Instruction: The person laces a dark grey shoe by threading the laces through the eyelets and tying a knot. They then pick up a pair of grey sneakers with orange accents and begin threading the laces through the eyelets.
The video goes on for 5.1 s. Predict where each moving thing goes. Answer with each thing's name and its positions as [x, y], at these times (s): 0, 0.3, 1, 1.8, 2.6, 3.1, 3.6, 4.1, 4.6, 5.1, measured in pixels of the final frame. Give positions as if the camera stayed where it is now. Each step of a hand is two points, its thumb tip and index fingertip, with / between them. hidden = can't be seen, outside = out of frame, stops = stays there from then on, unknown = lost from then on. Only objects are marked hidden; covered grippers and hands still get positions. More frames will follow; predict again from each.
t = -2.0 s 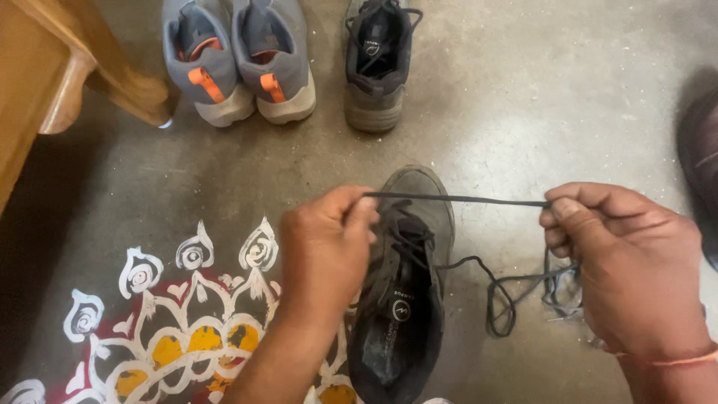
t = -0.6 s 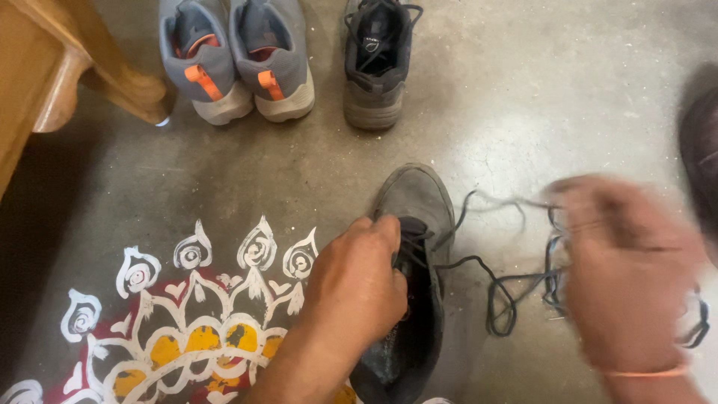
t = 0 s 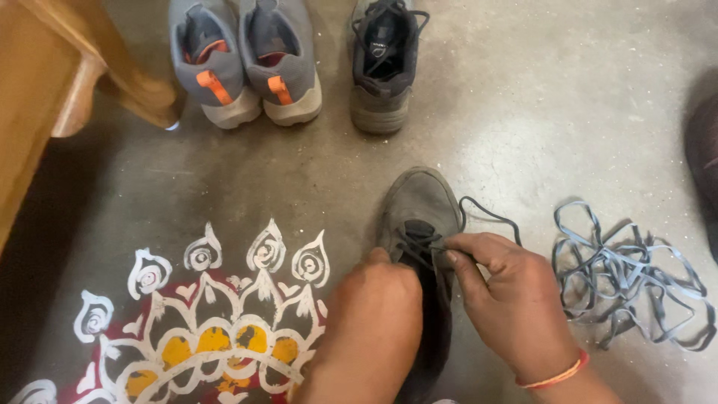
dark grey shoe: [420, 281] [431, 284] [443, 285] [442, 289] [444, 291] [447, 290] stops
black shoelace: [438, 245] [441, 246] [444, 254] [446, 251] [438, 255] [440, 257] [440, 263] [433, 265] [430, 249] [403, 260]
left hand: [394, 292]/[397, 295] [405, 285]/[411, 284] [435, 277]/[432, 275] [431, 294]/[412, 272] [427, 262]/[426, 254] [434, 269]/[432, 257] [431, 283]/[436, 271] [426, 263]/[428, 269] [355, 217]/[355, 179] [312, 227]/[310, 224]
right hand: [453, 254]/[450, 241] [453, 254]/[450, 245] [454, 267]/[450, 258] [452, 259]/[448, 248] [444, 270]/[443, 265] [447, 272]/[447, 268] [444, 270]/[447, 267] [441, 274]/[447, 257] [520, 242]/[516, 203] [474, 289]/[505, 207]

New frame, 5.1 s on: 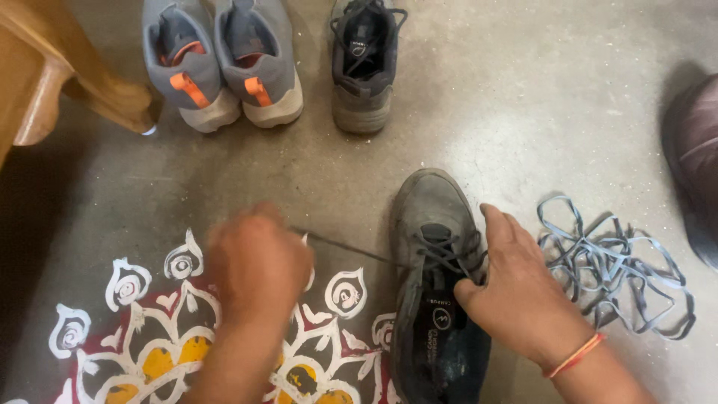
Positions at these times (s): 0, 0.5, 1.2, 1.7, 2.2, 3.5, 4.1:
black shoelace: [387, 260] [406, 264] [409, 253] [409, 256] [406, 226] [450, 217] [442, 235]
left hand: [294, 230]/[292, 227] [409, 264]/[401, 259] [397, 257]/[391, 257] [395, 261]/[381, 275] [421, 241]/[427, 249] [379, 232]/[379, 228] [424, 243]/[425, 238]
right hand: [459, 288]/[487, 205] [455, 289]/[479, 204] [452, 287]/[482, 233] [492, 237]/[488, 225] [449, 255]/[433, 243] [525, 202]/[513, 208] [476, 226]/[463, 221]

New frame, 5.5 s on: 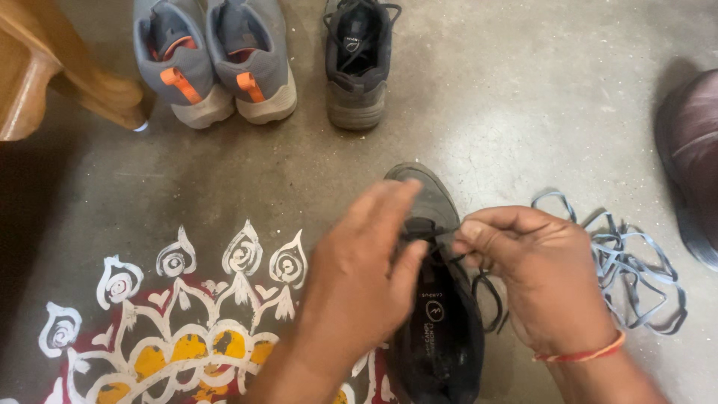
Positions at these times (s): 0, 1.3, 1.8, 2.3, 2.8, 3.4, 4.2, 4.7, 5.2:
dark grey shoe: [432, 285] [418, 281] [401, 275] [401, 272] [398, 270] [386, 271] stops
black shoelace: [447, 236] [422, 240] [405, 229] [407, 232] [407, 234] [396, 231] [402, 232] [454, 237] [435, 234]
left hand: [418, 242]/[411, 193] [422, 257]/[419, 256] [408, 251]/[407, 247] [411, 251]/[411, 245] [412, 251]/[410, 253] [406, 253]/[402, 259] [409, 255]/[408, 256] [376, 263]/[380, 199] [373, 258]/[372, 185]
right hand: [471, 230]/[464, 224] [435, 252]/[453, 258] [434, 250]/[437, 239] [436, 256]/[433, 253] [442, 262]/[433, 252] [428, 267]/[420, 255] [434, 253]/[419, 251] [560, 197]/[546, 192] [474, 237]/[468, 229]

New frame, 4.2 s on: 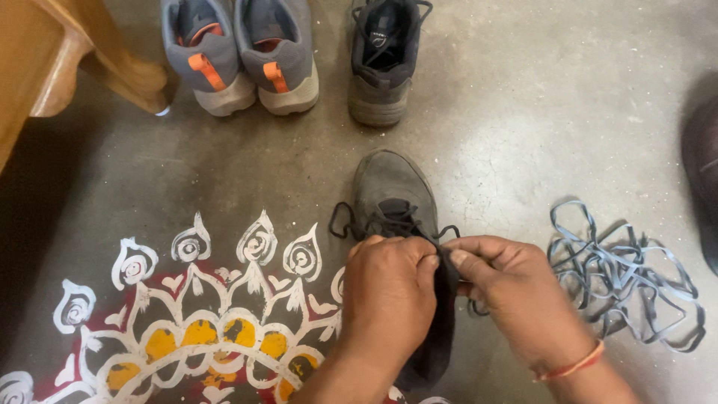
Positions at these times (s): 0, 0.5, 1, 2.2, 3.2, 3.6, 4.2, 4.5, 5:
dark grey shoe: [408, 269] [410, 270] [413, 270] [424, 264] [441, 264] stops
black shoelace: [424, 233] [476, 241] [457, 237] [450, 240] [463, 227] [491, 218] [472, 227] [493, 238] [475, 241]
left hand: [432, 257]/[431, 258] [397, 262]/[405, 199] [395, 257]/[398, 185] [404, 282]/[392, 276] [444, 238]/[446, 242] [434, 239]/[411, 188] [466, 240]/[470, 235] [463, 261]/[450, 273] [464, 260]/[447, 271]
right hand: [455, 256]/[439, 253] [591, 208]/[575, 201] [497, 242]/[492, 234] [468, 249]/[472, 201] [513, 243]/[505, 198] [605, 205]/[589, 174] [481, 277]/[458, 216] [565, 215]/[565, 181] [497, 230]/[477, 268]

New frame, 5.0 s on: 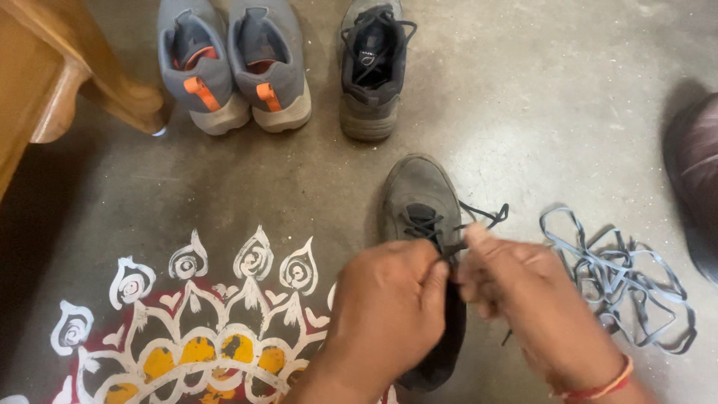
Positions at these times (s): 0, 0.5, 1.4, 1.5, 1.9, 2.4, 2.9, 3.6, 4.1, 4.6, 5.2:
dark grey shoe: [424, 272] [424, 272] [424, 272] [424, 272] [424, 272] [424, 272] [424, 272] [433, 269] [439, 275] stops
black shoelace: [455, 247] [478, 282] [472, 274] [486, 270] [469, 269] [443, 248] [458, 249] [428, 247] [429, 251] [424, 253] [382, 248]
left hand: [444, 265]/[428, 277] [452, 330]/[438, 322] [451, 273]/[446, 265] [467, 285]/[458, 256] [465, 305]/[447, 309] [434, 253]/[441, 257] [416, 287]/[386, 260] [412, 266]/[402, 270] [418, 271]/[415, 260] [409, 273]/[413, 267] [224, 166]/[236, 170]
right hand: [477, 235]/[460, 273] [559, 199]/[539, 211] [522, 234]/[520, 245] [525, 222]/[513, 232] [479, 237]/[460, 239] [444, 271]/[440, 257] [481, 237]/[475, 231] [430, 268]/[430, 260] [428, 270]/[431, 264] [434, 275]/[433, 265] [455, 264]/[466, 218]

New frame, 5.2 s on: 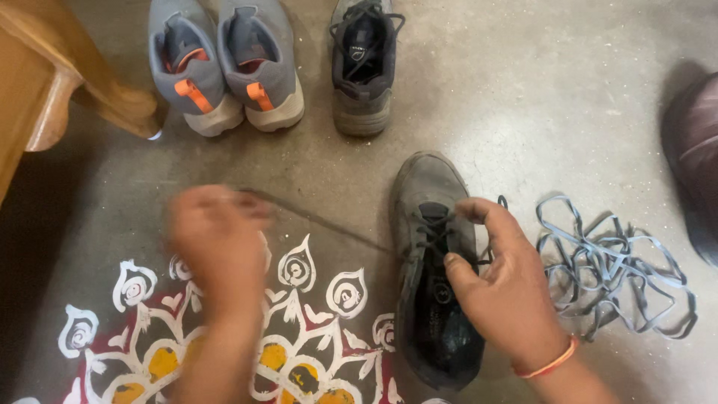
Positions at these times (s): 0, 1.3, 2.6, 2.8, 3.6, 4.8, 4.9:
dark grey shoe: [438, 272] [431, 269] [385, 229] [385, 229] [385, 229] [414, 241] [419, 241]
black shoelace: [376, 245] [426, 244] [443, 220] [445, 203] [461, 254] [425, 233] [426, 234]
left hand: [216, 167]/[228, 171] [401, 289]/[384, 254] [384, 221]/[388, 212] [376, 212]/[369, 179] [467, 283]/[467, 304] [401, 255]/[392, 245] [405, 259]/[397, 250]
right hand: [451, 259]/[461, 213] [459, 316]/[480, 251] [510, 214]/[508, 249] [540, 195]/[524, 232] [562, 181]/[538, 213] [424, 267]/[420, 259] [424, 266]/[420, 256]

